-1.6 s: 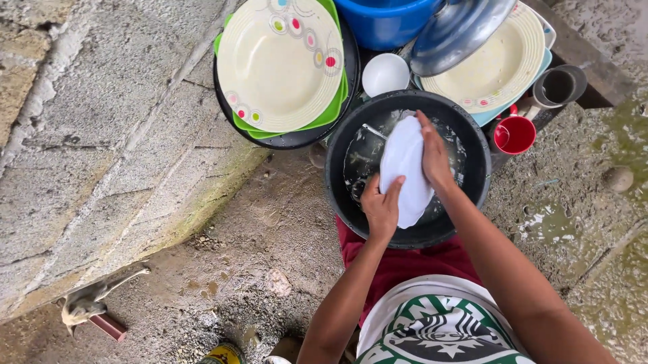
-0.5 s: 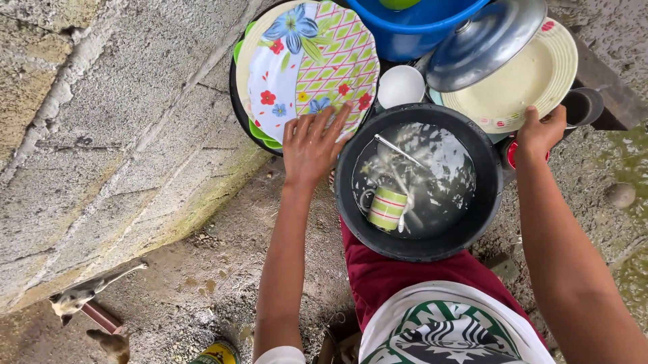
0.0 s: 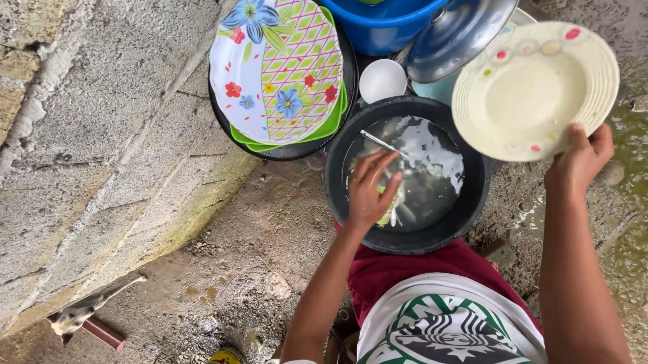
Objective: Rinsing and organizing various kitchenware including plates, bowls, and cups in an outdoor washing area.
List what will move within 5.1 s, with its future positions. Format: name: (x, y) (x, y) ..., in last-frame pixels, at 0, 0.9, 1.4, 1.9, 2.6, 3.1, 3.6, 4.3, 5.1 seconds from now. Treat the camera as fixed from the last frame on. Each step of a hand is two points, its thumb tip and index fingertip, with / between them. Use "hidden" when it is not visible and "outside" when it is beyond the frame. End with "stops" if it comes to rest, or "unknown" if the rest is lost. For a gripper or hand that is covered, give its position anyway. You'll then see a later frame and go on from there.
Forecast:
cream deep plate with colored circles: (535, 92) (386, 166) (381, 157) (415, 183) (412, 189) (400, 188) (411, 162) (448, 164) (390, 163)
left hand: (399, 172)/(396, 153) (381, 174)/(361, 160) (360, 161)/(350, 147) (394, 205)/(392, 171) (389, 206)/(383, 173) (392, 213)/(372, 169) (366, 138)/(380, 136) (462, 150)/(463, 122) (359, 153)/(364, 149)
right hand: (572, 132)/(576, 130) (433, 140)/(401, 137) (413, 185)/(395, 159) (379, 163)/(353, 155) (385, 166)/(363, 151) (446, 140)/(432, 152) (422, 197)/(420, 185) (461, 176)/(456, 168) (456, 150)/(446, 155)

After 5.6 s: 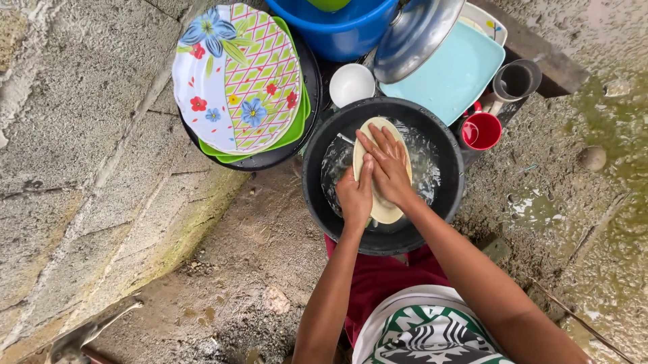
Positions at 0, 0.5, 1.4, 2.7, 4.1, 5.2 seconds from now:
cream deep plate with colored circles: (382, 170) (398, 177) (412, 173) (414, 163) (241, 110) (234, 88)
light blue square plate: (448, 73) (448, 73) (448, 73) (448, 73) (448, 73) (497, 60)
left hand: (373, 158)/(371, 176) (351, 158)/(357, 154) (413, 152)/(415, 126) (375, 147)/(381, 133) (207, 160)/(190, 163) (322, 153)/(303, 136)
right hand: (367, 157)/(357, 133) (410, 138)/(411, 146) (426, 162)/(425, 163) (438, 162)/(436, 161) (424, 160)/(410, 140) (566, 32)/(564, 31)

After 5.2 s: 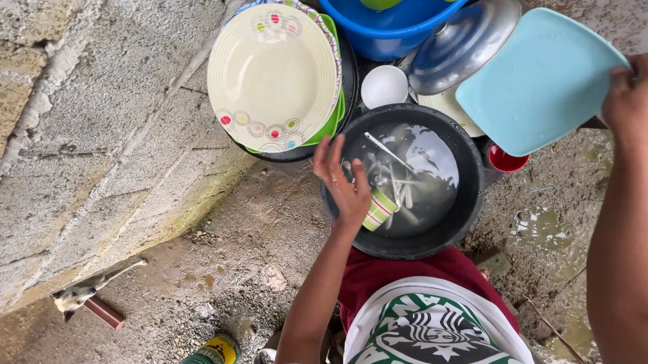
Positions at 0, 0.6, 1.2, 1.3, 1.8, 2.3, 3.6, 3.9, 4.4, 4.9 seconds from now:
light blue square plate: (542, 81) (392, 173) (400, 165) (394, 158) (394, 185) (408, 180) (439, 167) (449, 165) (450, 181) (435, 181)
left hand: (355, 158)/(339, 139) (357, 176)/(344, 150) (356, 160)/(353, 140) (349, 157)/(349, 136) (374, 171)/(366, 149) (376, 172)/(371, 151) (354, 143)/(352, 142) (395, 157)/(408, 153) (406, 147)/(415, 144) (464, 169)/(478, 145)
right hand: (622, 63)/(620, 61) (439, 160)/(437, 154) (366, 215)/(364, 179) (378, 229)/(372, 196) (425, 155)/(402, 143) (378, 184)/(376, 156) (460, 181)/(469, 187) (468, 171)/(472, 173) (484, 189)/(477, 190) (453, 183)/(455, 180)

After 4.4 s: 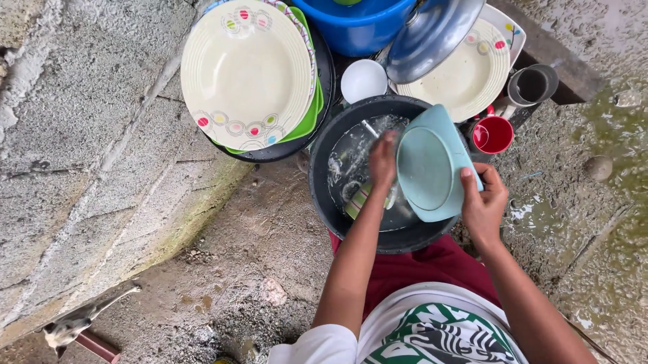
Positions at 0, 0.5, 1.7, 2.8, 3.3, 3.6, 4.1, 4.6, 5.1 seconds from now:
light blue square plate: (435, 164) (421, 164) (423, 166) (403, 170) (375, 181) (378, 165) (398, 156) (421, 156) (421, 150)
left hand: (390, 138)/(399, 134) (447, 149)/(459, 124) (437, 147)/(436, 120) (346, 166)/(353, 165) (352, 168)/(339, 145) (345, 157)/(338, 137) (367, 159)/(341, 150) (393, 150)/(400, 135) (390, 152)/(381, 130)
right hand: (470, 168)/(464, 170) (440, 166)/(441, 163) (460, 166)/(450, 167) (440, 188)/(461, 162) (426, 147)/(411, 145) (373, 168)/(376, 141) (436, 154)/(439, 150) (450, 174)/(456, 148) (460, 180)/(459, 139)

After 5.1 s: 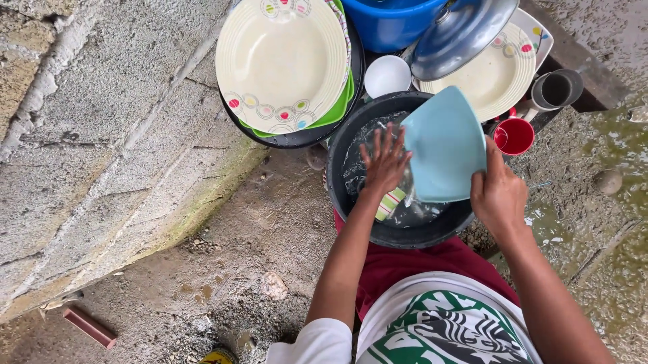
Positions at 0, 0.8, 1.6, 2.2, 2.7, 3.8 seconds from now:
light blue square plate: (444, 146) (304, 66) (274, 58) stops
cream deep plate with colored circles: (482, 73) (482, 73) (482, 73) (488, 74) (516, 125) (382, 155)
left hand: (411, 147)/(402, 125) (390, 157)/(386, 171) (400, 167)/(383, 133) (403, 160)/(406, 162) (424, 154)/(424, 139) (352, 154)/(348, 151)
right hand: (484, 176)/(487, 136) (361, 71)/(361, 29) (501, 84)/(517, 62) (520, 60)/(538, 41) (571, 111)/(581, 107) (417, 194)/(405, 162)

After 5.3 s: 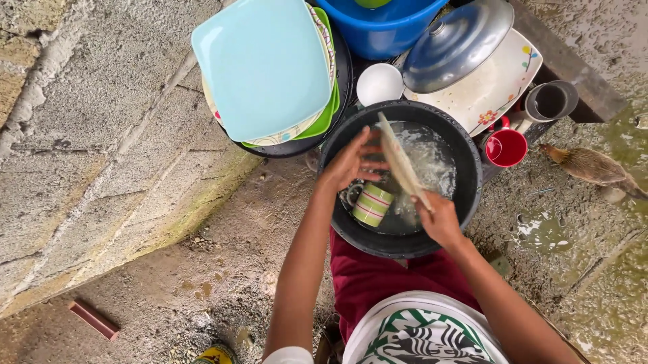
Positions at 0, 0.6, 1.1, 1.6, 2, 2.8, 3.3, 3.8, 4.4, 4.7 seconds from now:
cream deep plate with colored circles: (403, 164) (429, 169) (447, 164) (433, 173) (427, 151) (407, 157) (297, 70) (265, 67) stops
metal pot lid: (458, 44) (458, 44) (458, 44) (458, 44) (458, 44) (458, 44) (458, 44) (458, 44) (455, 39) (483, 41)
left hand: (368, 129)/(373, 130) (443, 161)/(447, 135) (333, 158)/(340, 140) (445, 155)/(449, 134) (388, 144)/(407, 148) (318, 171)/(357, 153) (359, 173)/(367, 165) (374, 165)/(381, 159) (407, 159)/(411, 152) (404, 141)/(412, 134)
right hand: (416, 200)/(409, 192) (435, 187)/(434, 193) (457, 174)/(453, 183) (446, 180)/(442, 189) (436, 193)/(436, 188) (459, 165)/(462, 138) (344, 77)/(351, 50) (341, 55)/(352, 24) (481, 33)/(479, 32) (510, 62)/(513, 47)

